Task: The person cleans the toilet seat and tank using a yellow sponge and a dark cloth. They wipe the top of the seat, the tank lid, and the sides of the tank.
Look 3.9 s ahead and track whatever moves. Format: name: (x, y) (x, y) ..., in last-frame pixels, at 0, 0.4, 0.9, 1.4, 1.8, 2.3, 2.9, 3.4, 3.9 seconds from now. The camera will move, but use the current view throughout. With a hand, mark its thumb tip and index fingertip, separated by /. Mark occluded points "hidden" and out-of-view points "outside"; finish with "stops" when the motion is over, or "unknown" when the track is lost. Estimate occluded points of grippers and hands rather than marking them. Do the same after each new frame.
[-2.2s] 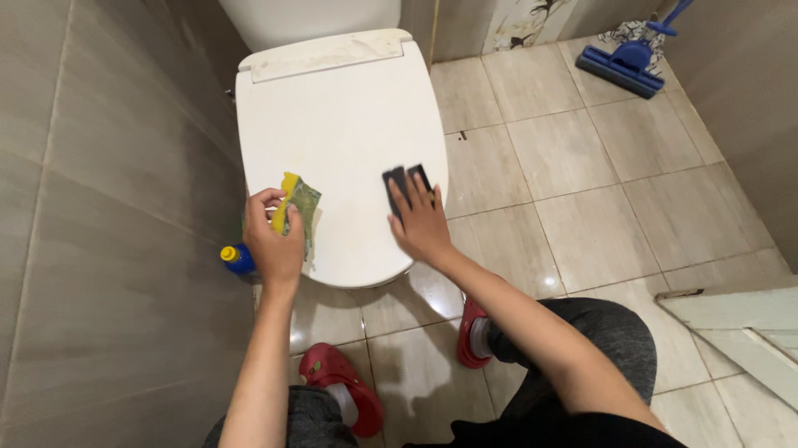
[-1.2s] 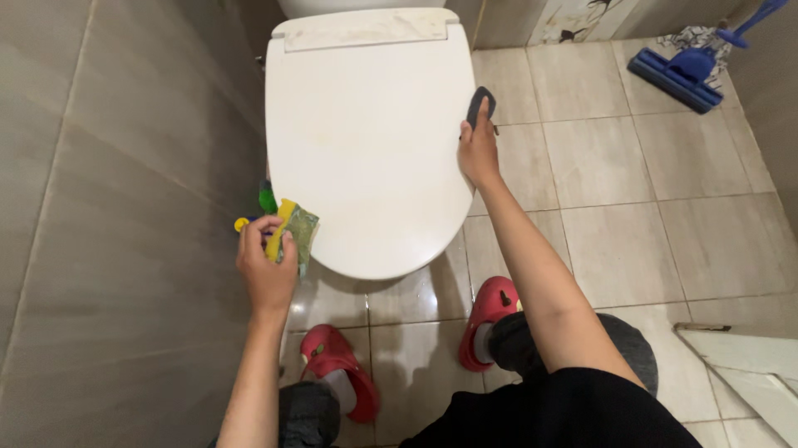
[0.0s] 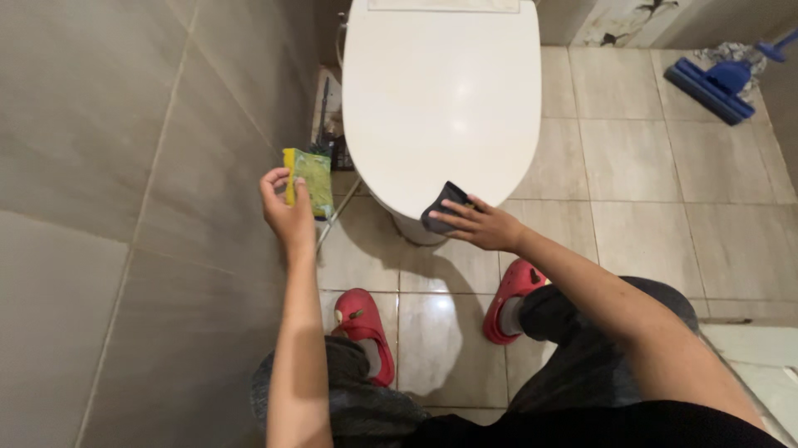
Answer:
yellow sponge: (311, 180) (303, 181) (298, 188) (387, 205) (414, 208) (444, 182) (407, 125) outside outside
dark grey cloth with yellow lining: (446, 207) (365, 172) (369, 179) (491, 199) (523, 173) (518, 179) (469, 168) outside outside
left hand: (298, 180)/(284, 170) (292, 181)/(277, 172) (289, 188)/(276, 181) (381, 208)/(368, 195) (408, 211)/(395, 197) (432, 188)/(427, 173) (403, 142)/(395, 114) outside outside
right hand: (459, 233)/(444, 226) (370, 209)/(363, 188) (378, 215)/(370, 196) (470, 221)/(489, 191) (527, 169)/(536, 153) (551, 164)/(533, 146) (488, 152)/(485, 130) outside outside

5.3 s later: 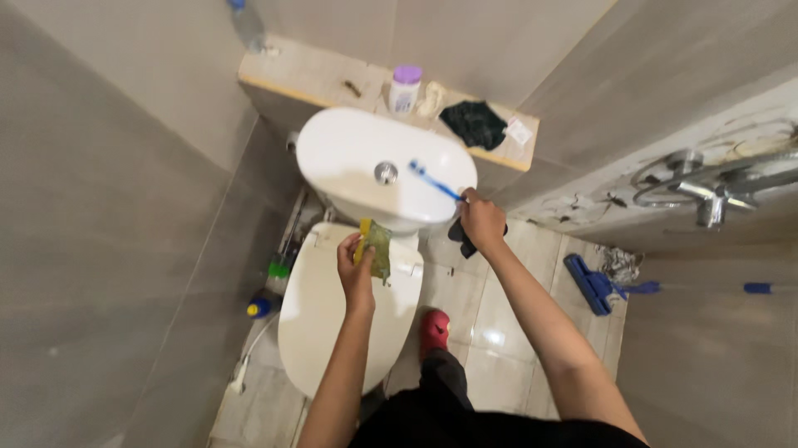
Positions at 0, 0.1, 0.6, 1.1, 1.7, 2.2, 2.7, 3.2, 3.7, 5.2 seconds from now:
yellow sponge: (374, 248) (381, 236) (396, 193) (378, 195) (399, 165) (402, 169) (402, 169) (401, 166) (428, 152) (379, 151)
dark grey cloth with yellow lining: (466, 236) (476, 224) (514, 156) (502, 160) (462, 227) (439, 207) (455, 189) (405, 239) (388, 228) (403, 242)
blue toothbrush: (439, 184) (445, 181) (488, 113) (498, 106) stops
left hand: (371, 250)/(359, 235) (377, 237)/(364, 224) (397, 202)/(377, 200) (380, 203)/(355, 200) (412, 185)/(399, 164) (423, 215)/(412, 211) (454, 190)/(437, 187) (411, 245)/(390, 250) (391, 235)/(370, 238) (402, 247)/(377, 258)
right hand: (462, 205)/(467, 198) (476, 187)/(480, 179) (511, 121)/(515, 117) (513, 127)/(513, 123) (475, 198)/(467, 195) (455, 195)/(456, 181) (473, 183)/(461, 179) (411, 197)/(387, 176) (427, 186)/(412, 158) (389, 176)/(363, 165)

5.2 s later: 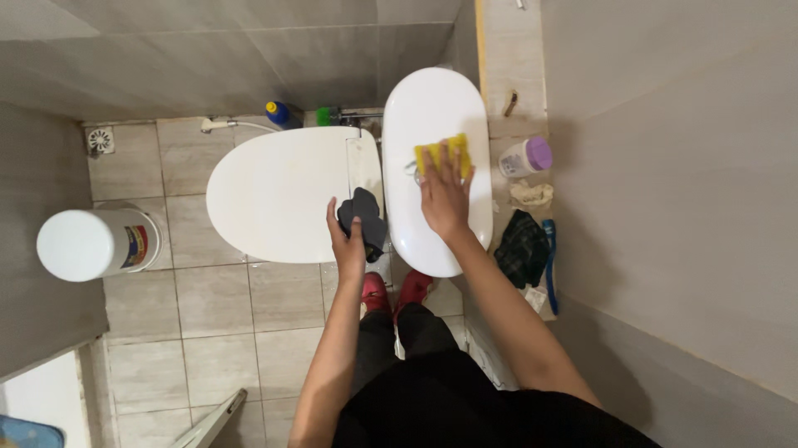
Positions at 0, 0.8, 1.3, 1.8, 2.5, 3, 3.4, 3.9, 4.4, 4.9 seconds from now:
yellow sponge: (443, 158) (451, 157) (432, 168) (475, 186) (439, 178) (438, 217) (411, 215) (405, 186) (398, 188) (409, 240)
dark grey cloth with yellow lining: (363, 221) (366, 223) (371, 215) (353, 217) (345, 218) (354, 216) (351, 222) (338, 233) (341, 227) (334, 227)
left hand: (356, 221)/(336, 201) (354, 229)/(345, 197) (363, 213)/(349, 192) (364, 219)/(333, 208) (355, 230)/(339, 213) (355, 225)/(340, 215) (346, 228)/(335, 222) (331, 236)/(319, 232) (338, 232)/(326, 225) (331, 231)/(320, 225)
right hand: (425, 179)/(425, 148) (431, 183)/(428, 157) (408, 201)/(411, 167) (450, 213)/(457, 183) (417, 214)/(417, 180) (417, 244)/(419, 217) (387, 252)/(389, 213) (381, 221)/(380, 194) (379, 221)/(383, 207) (400, 276)/(399, 269)

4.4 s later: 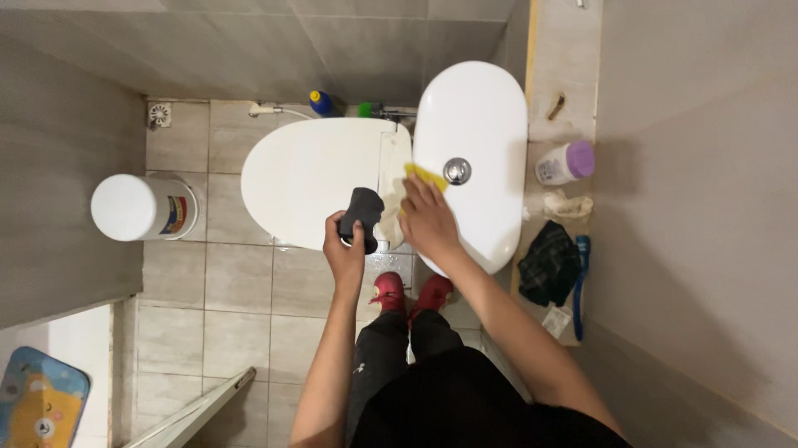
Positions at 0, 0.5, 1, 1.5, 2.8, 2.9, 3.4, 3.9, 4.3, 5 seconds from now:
yellow sponge: (424, 183) (428, 238) (427, 201) (454, 234) (448, 207) (435, 205) (443, 255) (418, 212) (428, 225) (453, 211)
dark grey cloth with yellow lining: (362, 217) (354, 215) (366, 215) (372, 219) (363, 219) (363, 221) (371, 248) (365, 252) (351, 242) (380, 228)
left hand: (357, 220)/(346, 212) (351, 219)/(341, 211) (361, 219)/(351, 210) (366, 223)/(356, 214) (362, 229)/(350, 220) (361, 231)/(349, 222) (369, 253)/(357, 246) (365, 261)/(352, 254) (350, 250)/(338, 243) (370, 232)/(362, 226)
right hand: (400, 215)/(407, 202) (414, 274)/(415, 267) (412, 226)/(406, 193) (436, 257)/(438, 222) (426, 224)/(433, 193) (415, 220)/(419, 192) (439, 280)/(417, 257) (416, 245)/(397, 213) (413, 252)/(410, 242) (418, 226)/(440, 192)

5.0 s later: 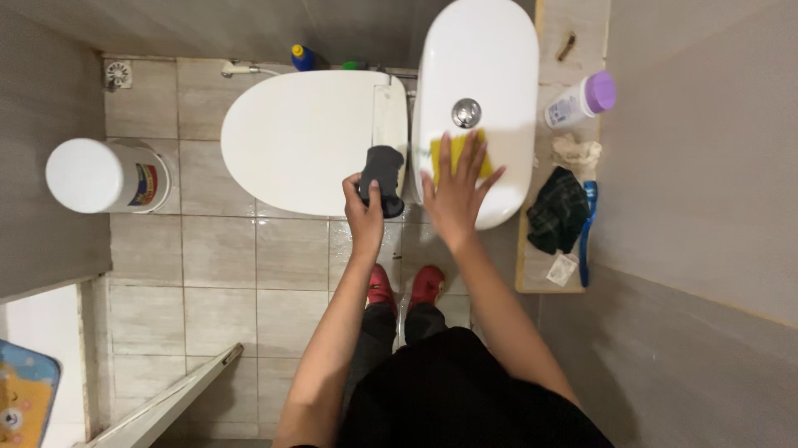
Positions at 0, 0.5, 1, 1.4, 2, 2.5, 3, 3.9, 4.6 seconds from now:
yellow sponge: (461, 157) (466, 191) (466, 185) (431, 164) (470, 227) (471, 190) (474, 235) (494, 181) (504, 177)
dark grey cloth with yellow lining: (383, 178) (387, 188) (390, 177) (372, 195) (369, 202) (385, 206) (402, 202) stops
left hand: (373, 183)/(364, 177) (379, 190)/(369, 185) (382, 180)/(372, 175) (363, 199)/(354, 194) (360, 205)/(351, 200) (378, 207)/(368, 201) (397, 206)/(388, 200) stops
right hand: (424, 175)/(447, 137) (440, 207)/(462, 172) (445, 202)/(453, 169) (416, 194)/(411, 183) (460, 248)/(442, 224) (458, 206)/(473, 172) (460, 240)/(499, 220) (473, 196)/(496, 164) (484, 192)/(503, 158)

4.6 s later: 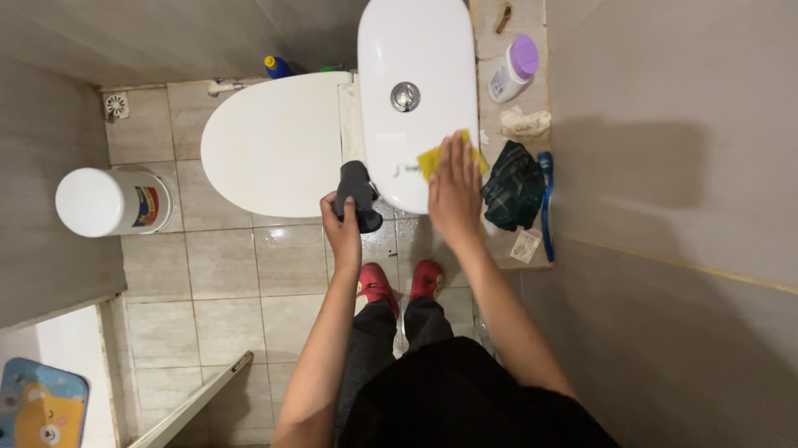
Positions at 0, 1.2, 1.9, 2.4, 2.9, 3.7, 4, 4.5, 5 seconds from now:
yellow sponge: (453, 157) (459, 100) (456, 67) (447, 89) (450, 34) outside outside outside (374, 3)
dark grey cloth with yellow lining: (358, 195) (378, 145) (379, 142) (378, 139) (367, 125) stops
left hand: (349, 200)/(343, 195) (384, 156)/(373, 148) (388, 157)/(376, 145) (388, 157)/(376, 142) (372, 137)/(361, 120) stops
right hand: (435, 174)/(448, 137) (431, 115)/(452, 76) (437, 88)/(454, 48) (424, 110)/(434, 73) (421, 48)/(438, 13) (426, 9)/outside (425, 8)/outside (396, 5)/outside (374, 17)/outside

